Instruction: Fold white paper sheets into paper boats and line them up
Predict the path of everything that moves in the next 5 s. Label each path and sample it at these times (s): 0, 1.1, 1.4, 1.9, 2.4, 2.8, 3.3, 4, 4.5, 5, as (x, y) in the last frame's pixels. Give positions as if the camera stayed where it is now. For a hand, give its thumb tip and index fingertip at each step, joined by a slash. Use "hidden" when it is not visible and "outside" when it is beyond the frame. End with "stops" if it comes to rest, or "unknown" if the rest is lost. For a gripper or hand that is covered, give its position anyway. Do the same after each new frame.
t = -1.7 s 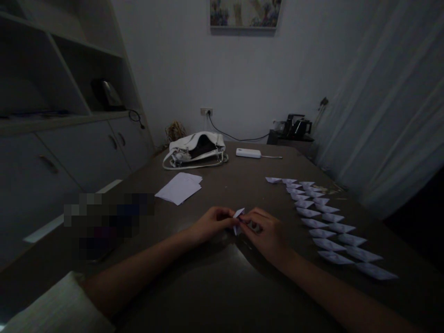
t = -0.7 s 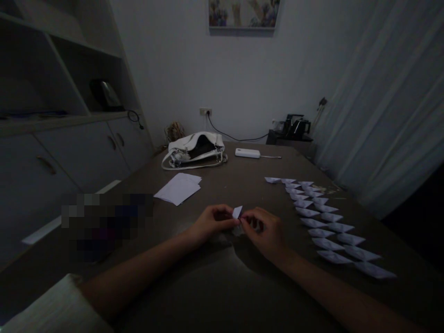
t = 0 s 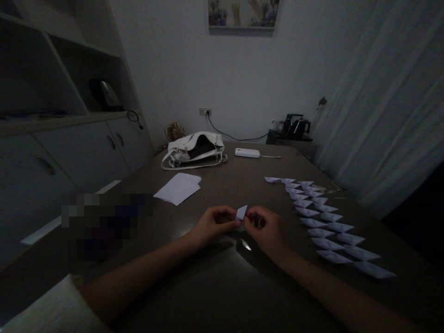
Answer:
left hand: (242, 225)/(240, 218) (238, 217)/(241, 223) (241, 223)/(238, 224) (239, 219)/(238, 223) (242, 223)/(238, 225) (239, 217)/(237, 217) (238, 213)/(236, 215) (232, 210)/(231, 207) (229, 207)/(230, 208) (229, 210)/(230, 211)
right hand: (246, 217)/(246, 219) (242, 222)/(240, 221) (241, 221)/(242, 219) (241, 218)/(241, 222) (242, 219)/(243, 227) (242, 216)/(245, 225) (244, 212)/(243, 216) (250, 206)/(250, 213) (248, 208)/(247, 209) (248, 215)/(244, 213)

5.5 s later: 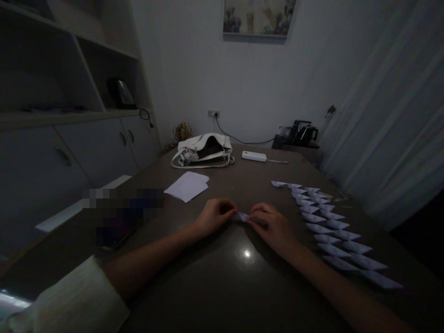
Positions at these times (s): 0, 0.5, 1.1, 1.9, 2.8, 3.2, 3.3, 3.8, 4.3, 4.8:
white paper boat: (243, 217) (283, 187) (280, 188) hidden (281, 190) stops
white paper sheet: (187, 187) (187, 187) (187, 187) (187, 184) (191, 185) (192, 185) (191, 184) (236, 211) (233, 215) (233, 218)
left hand: (237, 210)/(238, 211) (236, 211)/(237, 213) (235, 212)/(237, 215) (205, 194)/(190, 184) (198, 187)/(187, 181) (197, 184)/(187, 181) (200, 182)/(190, 177) (240, 222)/(234, 198) (227, 204)/(229, 206) (232, 207)/(233, 205)
right hand: (251, 220)/(248, 220) (289, 186)/(287, 185) (287, 187)/(284, 187) (250, 201)/(246, 202) (246, 223)/(242, 225) (247, 226)/(242, 226) (245, 224)/(240, 219) (239, 212)/(238, 209) (243, 215)/(239, 208) (245, 213)/(237, 209)

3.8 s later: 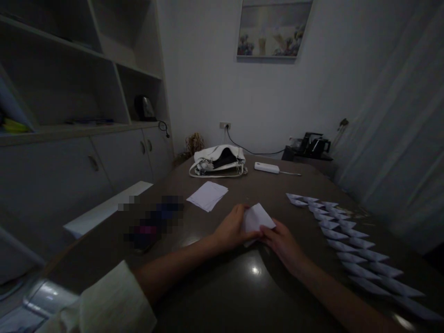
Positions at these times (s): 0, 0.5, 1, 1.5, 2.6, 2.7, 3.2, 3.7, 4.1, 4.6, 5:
white paper sheet: (257, 221) (254, 225) (254, 229) (257, 237) (259, 243) (260, 241) (256, 230) (263, 227) (261, 231) (260, 230) (262, 235)
left hand: (260, 233)/(252, 208) (247, 214)/(248, 216) (251, 217)/(252, 215) (254, 221)/(255, 222) (258, 230)/(252, 236) (258, 229)/(252, 236) (252, 219)/(246, 227) (253, 220)/(259, 218) (257, 224)/(254, 227) (258, 223)/(254, 222) (259, 226)/(254, 229)
right hand: (260, 223)/(257, 220) (264, 225)/(259, 219) (265, 224)/(256, 219) (259, 227)/(257, 230) (257, 228)/(258, 235) (257, 227)/(258, 234) (272, 214)/(271, 222) (268, 218)/(264, 222) (260, 225)/(260, 229) stops

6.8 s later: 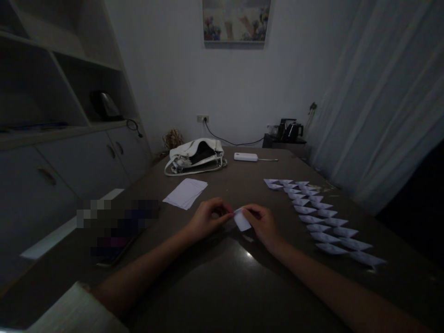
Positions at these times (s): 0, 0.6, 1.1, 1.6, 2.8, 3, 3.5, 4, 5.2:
left hand: (234, 216)/(232, 215) (234, 218)/(230, 218) (235, 214)/(231, 218) (234, 213)/(231, 215) (236, 213)/(230, 228) (238, 218)/(234, 230) (238, 218)/(234, 232) (239, 228)/(233, 240) (236, 221)/(237, 219)

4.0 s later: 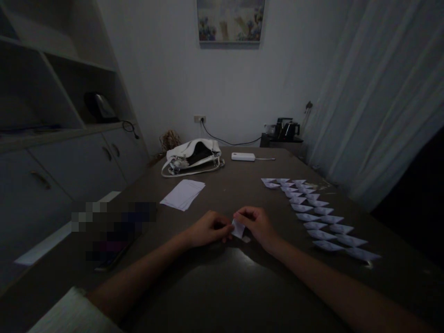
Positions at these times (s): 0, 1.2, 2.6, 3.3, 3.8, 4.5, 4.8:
white paper sheet: (239, 228) (235, 218) (232, 231) stops
left hand: (236, 228)/(231, 240) (233, 220)/(235, 219) (228, 224)/(224, 222) (228, 231)/(232, 231) (229, 230)/(234, 235) stops
right hand: (234, 215)/(235, 221) (234, 214)/(233, 205) (237, 224)/(234, 223) (240, 223)/(235, 223) (240, 223)/(234, 224) (241, 224)/(237, 226) (236, 227)/(238, 226)

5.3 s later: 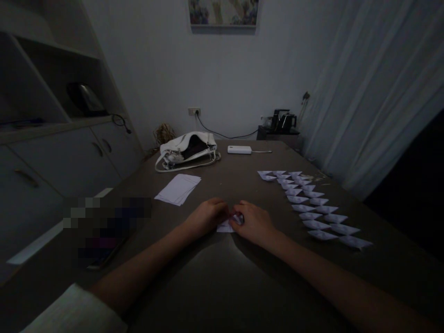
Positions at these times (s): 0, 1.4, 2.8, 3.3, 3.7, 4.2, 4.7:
left hand: (228, 215)/(227, 217) (221, 227)/(232, 225) (221, 226)/(231, 228) (221, 226)/(230, 227) (222, 226)/(230, 226) (228, 237)/(231, 226) (226, 228)/(233, 224)
right hand: (232, 221)/(233, 218) (235, 221)/(233, 221) (235, 223)/(231, 223) (234, 218)/(233, 219) (234, 219)/(235, 216) (240, 230)/(240, 220) (236, 228)/(233, 227)

